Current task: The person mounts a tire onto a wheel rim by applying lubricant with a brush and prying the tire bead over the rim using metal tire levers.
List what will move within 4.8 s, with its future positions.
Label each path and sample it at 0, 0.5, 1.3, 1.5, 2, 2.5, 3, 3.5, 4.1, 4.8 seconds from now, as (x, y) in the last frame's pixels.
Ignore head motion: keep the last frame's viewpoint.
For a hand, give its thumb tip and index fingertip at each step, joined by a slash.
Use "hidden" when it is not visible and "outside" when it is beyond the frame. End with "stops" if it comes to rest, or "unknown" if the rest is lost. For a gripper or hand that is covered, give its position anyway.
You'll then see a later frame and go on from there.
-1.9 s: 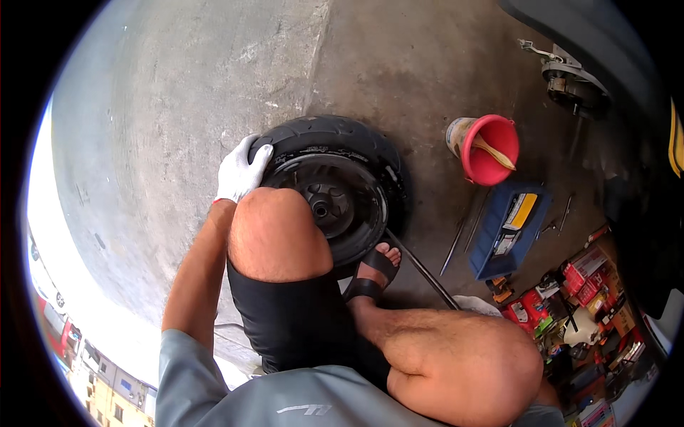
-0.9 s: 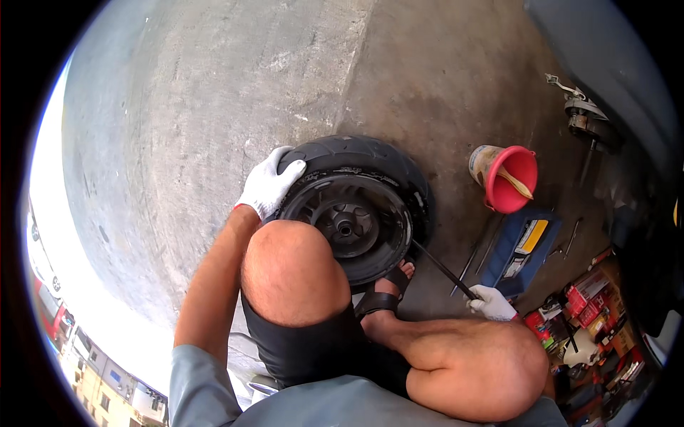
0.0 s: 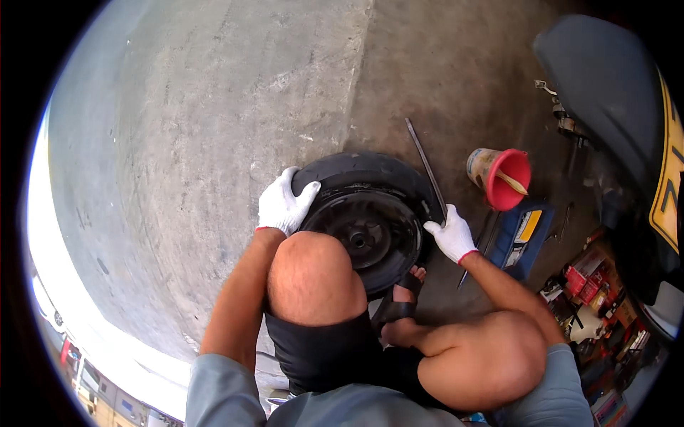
scooter wheel with black tire: (361, 228) (361, 227) (363, 230) (360, 234) (353, 234) (384, 264) (351, 233) (352, 239) (367, 262) (360, 291)
long metal tire lever: (429, 173) (425, 168) (447, 200) (444, 200) (437, 206) (496, 254) (489, 257) (501, 267) stops
left hand: (318, 185)/(297, 170) (321, 187)/(298, 171) (310, 172)/(292, 167) (303, 172)/(290, 167) (267, 246)/(256, 232) (360, 281)/(343, 260) (403, 232)/(374, 224) (374, 226)/(354, 221) (297, 287)/(313, 255) (275, 340)/(283, 300)
right hand: (428, 224)/(443, 213) (427, 222)/(448, 214) (425, 214)/(444, 208) (424, 213)/(442, 205) (424, 213)/(436, 202) (485, 255)/(485, 250) (464, 264)/(469, 258) (469, 275)/(473, 269) (498, 259)/(501, 250) (480, 264)/(484, 247)

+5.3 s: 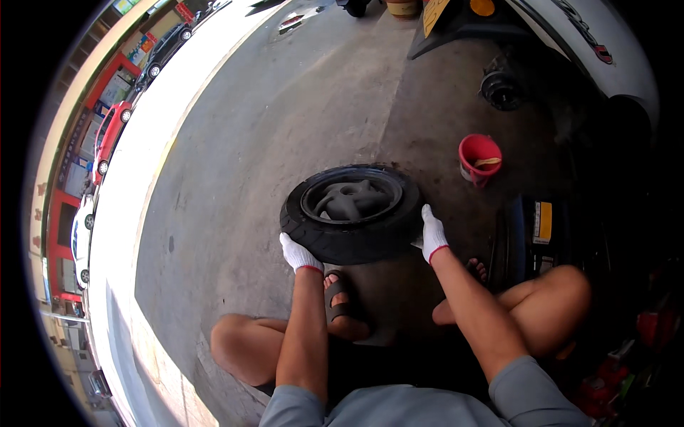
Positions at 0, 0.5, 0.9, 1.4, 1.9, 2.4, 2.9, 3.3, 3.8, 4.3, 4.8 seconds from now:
scooter wheel with black tire: (353, 212) (391, 214) (392, 221) (387, 214) (377, 204) (373, 210) (389, 214) stops
long metal tire lever: (510, 233) (510, 233) (510, 233) (510, 233) (510, 233) (510, 233) (510, 233) (487, 211) (453, 183) (399, 151) (376, 134)
left hand: (283, 231)/(297, 219) (355, 262)/(364, 267) (383, 271)/(394, 275) (391, 262)/(401, 265) (382, 234)/(383, 246) (326, 224)/(325, 232) (347, 239)/(339, 256) (351, 236)/(344, 250) (350, 235)/(339, 250) (339, 213)/(343, 217) (341, 211)/(340, 221)
right hand: (426, 203)/(419, 214) (451, 193)/(454, 191) (444, 224)/(460, 213) (436, 222)/(456, 209) (456, 157)/(457, 153) (504, 288)/(504, 287) (501, 305)/(503, 307) (518, 299)/(519, 302) (482, 201)/(483, 193) (407, 135)/(410, 130) (363, 120)/(367, 113)

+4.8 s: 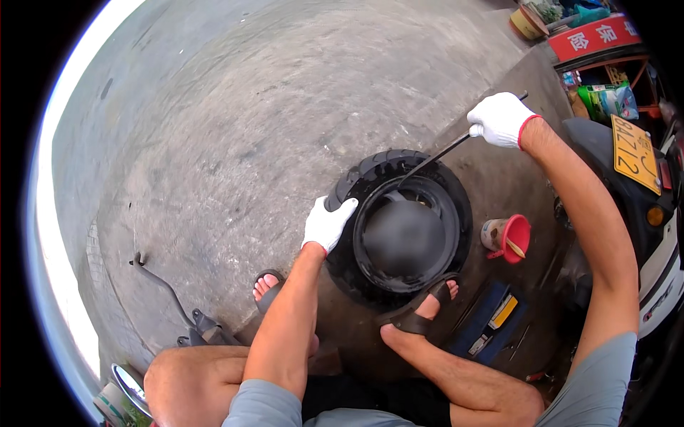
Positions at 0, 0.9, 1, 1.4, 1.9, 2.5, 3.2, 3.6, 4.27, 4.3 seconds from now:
long metal tire lever: (457, 142) (443, 114) (440, 118) (445, 128) (458, 153) (461, 190) (404, 224) (372, 218) (355, 224) (355, 223)
long metal tire lever: (483, 322) (483, 322) (483, 322) (483, 322) (483, 322) (483, 322) (483, 322) (483, 322) (463, 299) (463, 298)
left hand: (354, 200)/(336, 199) (354, 201)/(331, 202) (354, 202)/(331, 205) (354, 201)/(331, 204) (355, 198)/(331, 203) (364, 189)/(338, 193) (416, 218)/(398, 211) (404, 215)/(394, 213) (395, 215)/(400, 221) (394, 214)/(401, 221)
right hand: (475, 130)/(483, 126) (452, 104)/(456, 98) (449, 107)/(454, 103) (453, 120)/(456, 122) (465, 154)/(470, 153) (488, 207)/(494, 208) (407, 281)/(418, 270) (519, 296)/(515, 299) (449, 317)/(457, 315) (449, 316)/(457, 315)

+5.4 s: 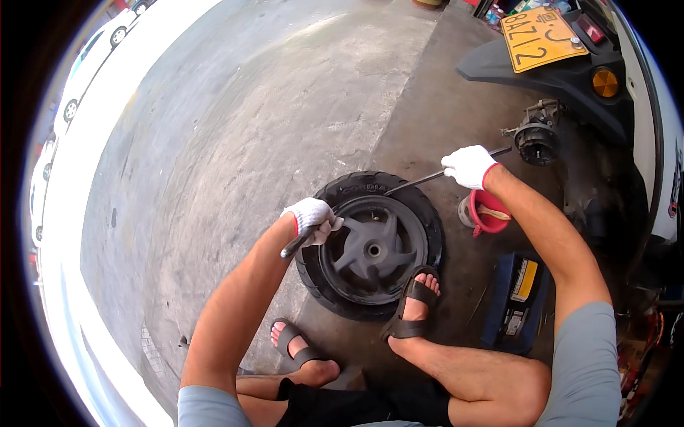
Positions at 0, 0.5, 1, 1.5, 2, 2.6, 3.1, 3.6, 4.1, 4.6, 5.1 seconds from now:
long metal tire lever: (309, 232) (300, 226) (345, 252) (362, 268) (360, 269) (357, 269) (359, 270) stops
long metal tire lever: (444, 173) (428, 154) (423, 159) (445, 199) (382, 260) (356, 260) (358, 261) (363, 261) stops
shorter thin metal tire lever: (480, 298) (480, 298) (480, 298) (480, 298) (480, 298) (480, 298) (482, 294) (452, 206) (431, 181) (427, 182) (425, 201)
left hand: (331, 220)/(338, 222) (328, 218)/(332, 221) (351, 231)/(351, 238) (366, 254)/(345, 240) (376, 256)/(338, 233) (371, 266)/(342, 234) (375, 268)/(345, 238) (379, 267)/(345, 235) (379, 268)/(345, 234) (377, 266)/(351, 235) (380, 267)/(342, 234)
right hand: (448, 171)/(453, 168) (428, 153)/(430, 153) (413, 171)/(417, 170) (467, 216)/(475, 220) (371, 298)/(386, 293) (477, 309)/(478, 319) (474, 312)/(474, 309) (480, 205)/(483, 206) (459, 168)/(462, 168) (450, 169)/(453, 169) (459, 208)/(467, 211)

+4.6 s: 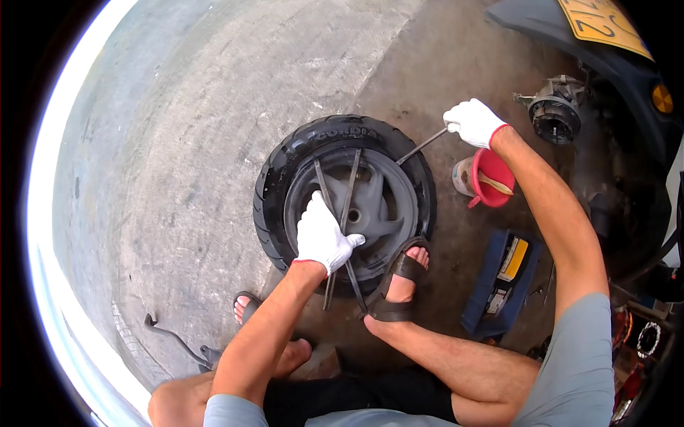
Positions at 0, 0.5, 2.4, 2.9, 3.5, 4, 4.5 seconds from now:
long metal tire lever: (339, 234) (338, 235) (425, 190) (404, 225) (407, 213) (465, 216) (459, 193)
long metal tire lever: (342, 227) (341, 230) (339, 237) (343, 235) (334, 236) stops
shorter thin metal tire lever: (430, 141) (433, 167) (341, 234) (349, 233) (352, 225) (361, 208) (363, 207)
left hand: (357, 236)/(326, 197) (360, 238)/(315, 194) (361, 235)/(315, 195) (365, 232)/(319, 189) (354, 234)/(310, 191) stops
right hand: (453, 128)/(455, 129) (461, 176)/(469, 182) (435, 199)/(440, 203) (391, 219)/(391, 230) (411, 236)/(418, 234) (484, 229)/(484, 230) (489, 205)/(482, 208)

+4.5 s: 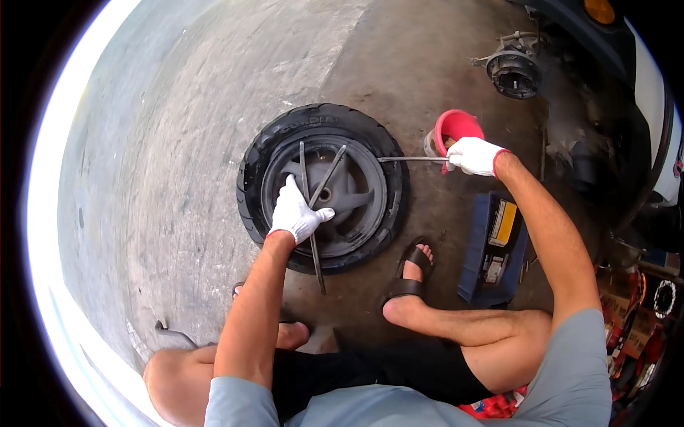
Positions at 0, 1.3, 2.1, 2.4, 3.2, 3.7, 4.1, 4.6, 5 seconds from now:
long metal tire lever: (427, 159) (415, 177) (381, 209) (383, 214) (420, 230) (410, 224) (398, 197) (365, 218) (360, 249)
shorter thin metal tire lever: (325, 179) (330, 184) (332, 187) (329, 183) (325, 181) (312, 180) (300, 180) (306, 176) (305, 175)
left hand: (330, 214)/(288, 177) (330, 214)/(287, 179) (331, 216)/(290, 181) (332, 212)/(289, 177) (330, 211)/(289, 177) (321, 209)/(276, 180) (314, 206)/(262, 190) (317, 203)/(266, 186) (319, 202)/(267, 186)
right hand: (460, 167)/(454, 171) (430, 177)/(431, 181) (368, 211)/(379, 220) (373, 230)/(374, 236) (435, 242)/(429, 248) (420, 234)/(410, 238) (412, 199)/(401, 200) (358, 223)/(354, 217) (360, 275)/(359, 267)

